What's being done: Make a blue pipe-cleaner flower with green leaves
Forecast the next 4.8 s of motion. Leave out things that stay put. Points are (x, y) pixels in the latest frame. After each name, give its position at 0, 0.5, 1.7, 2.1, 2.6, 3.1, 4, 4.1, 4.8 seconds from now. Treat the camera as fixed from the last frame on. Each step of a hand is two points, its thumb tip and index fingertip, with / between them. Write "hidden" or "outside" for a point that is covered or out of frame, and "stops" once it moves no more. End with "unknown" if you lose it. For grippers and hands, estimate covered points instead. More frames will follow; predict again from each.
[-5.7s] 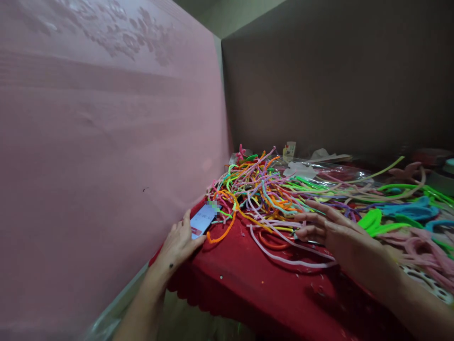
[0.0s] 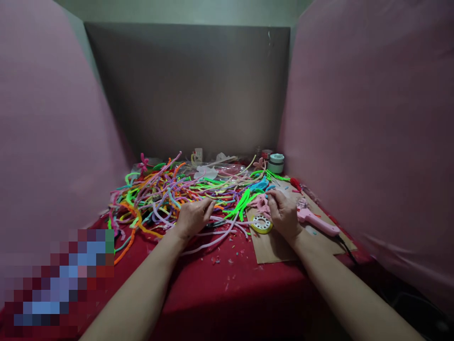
left hand: (214, 204)/(211, 207) (212, 203)/(208, 207) (219, 209)/(214, 216) (218, 209)/(214, 216) (217, 209)/(215, 217) (217, 209)/(215, 217) (220, 211)/(217, 218) (220, 210)/(216, 217) (215, 204)/(217, 206)
right hand: (269, 197)/(264, 195) (267, 200)/(263, 196) (267, 201)/(263, 198) (267, 202)/(263, 198) (264, 203)/(260, 197) (261, 209)/(255, 202) (265, 205)/(260, 198) (267, 205)/(262, 197) (280, 186)/(276, 185)

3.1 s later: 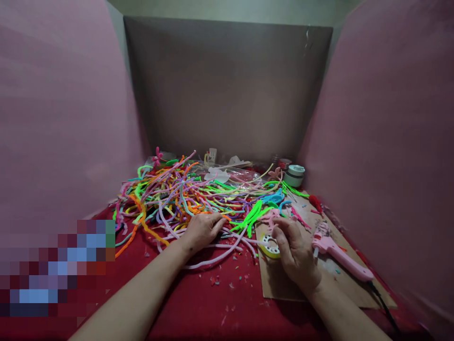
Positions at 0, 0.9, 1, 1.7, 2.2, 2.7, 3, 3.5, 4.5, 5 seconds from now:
pink pipe-cleaner petal bunch: (272, 219) (272, 219) (272, 219) (272, 219) (272, 219) (281, 215) (286, 216) (285, 217) (284, 213) (288, 213)
left hand: (225, 220)/(222, 228) (228, 223)/(224, 229) (228, 223)/(223, 229) (223, 215)/(225, 217) (233, 210)/(234, 210) (267, 218)/(266, 217) (270, 211)/(259, 217) (271, 207)/(259, 215) (267, 205)/(268, 205) (284, 218)/(275, 220)
right hand: (278, 233)/(272, 222) (282, 228)/(277, 218) (284, 228)/(280, 218) (302, 207)/(296, 205) (283, 209)/(278, 205) (294, 197)/(291, 197) (295, 194)/(293, 199) (292, 207)/(287, 209) stops

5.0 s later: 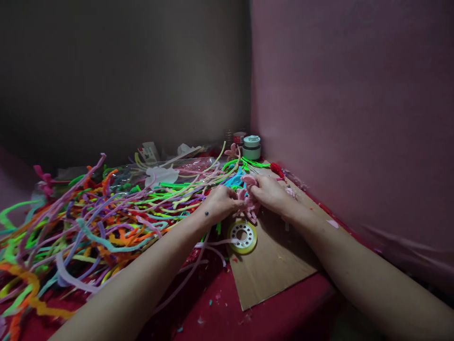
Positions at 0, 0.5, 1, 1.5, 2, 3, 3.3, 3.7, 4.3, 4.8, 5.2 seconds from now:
pink pipe-cleaner petal bunch: (248, 199) (247, 197) (249, 198) (255, 196) (265, 187) (245, 201) (243, 204) (257, 205) stops
left hand: (247, 204)/(240, 208) (243, 205)/(236, 212) (238, 207)/(234, 212) (237, 206)/(232, 212) (243, 208)/(246, 209) (134, 240)/(139, 246) (122, 245)/(131, 250) (153, 218)/(162, 219) (205, 184)/(207, 180) (198, 199)/(201, 193) (186, 189)/(191, 182)
right hand: (253, 186)/(246, 188) (254, 184)/(246, 183) (257, 181)/(250, 179) (263, 174)/(255, 167) (265, 162)/(260, 160) (251, 189)/(244, 191) (251, 193)/(248, 191) (207, 223)/(201, 219) (200, 239)/(198, 229) (201, 238)/(197, 226) (200, 239)/(197, 226)

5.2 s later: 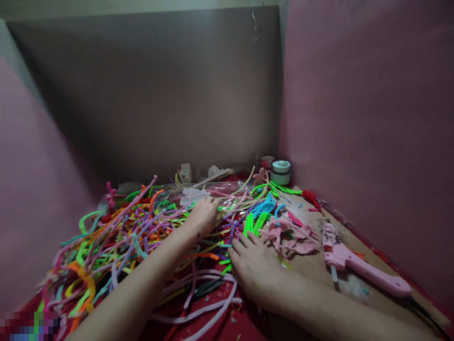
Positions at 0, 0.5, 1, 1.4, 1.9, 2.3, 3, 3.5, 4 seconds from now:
pale pink pipe cleaner: (207, 274) (207, 274) (207, 274) (207, 274) (207, 274) (207, 274) (196, 281) (213, 277) (206, 282)
left hand: (218, 211)/(222, 204) (191, 220)/(197, 215) (157, 224)/(160, 230) (145, 220)/(154, 220) (135, 228)/(140, 226) (113, 238)/(123, 232) (165, 272)/(176, 268) (172, 273)/(181, 275) (171, 259)/(178, 259)
right hand: (232, 269)/(228, 252) (234, 269)/(228, 252) (235, 268)/(228, 253) (236, 268)/(228, 254) (237, 267)/(229, 255) (233, 264)/(228, 254) (193, 265)/(196, 273) (192, 243)/(202, 252) (197, 279)/(203, 290)

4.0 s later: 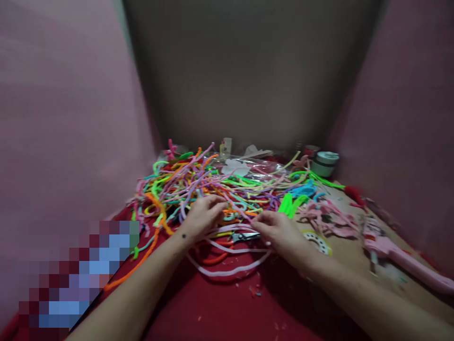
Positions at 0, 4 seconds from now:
pale pink pipe cleaner: (254, 227) (227, 235)
left hand: (227, 205)/(228, 208) (180, 198)/(177, 193)
right hand: (250, 223)/(255, 231) (247, 237)/(247, 240)

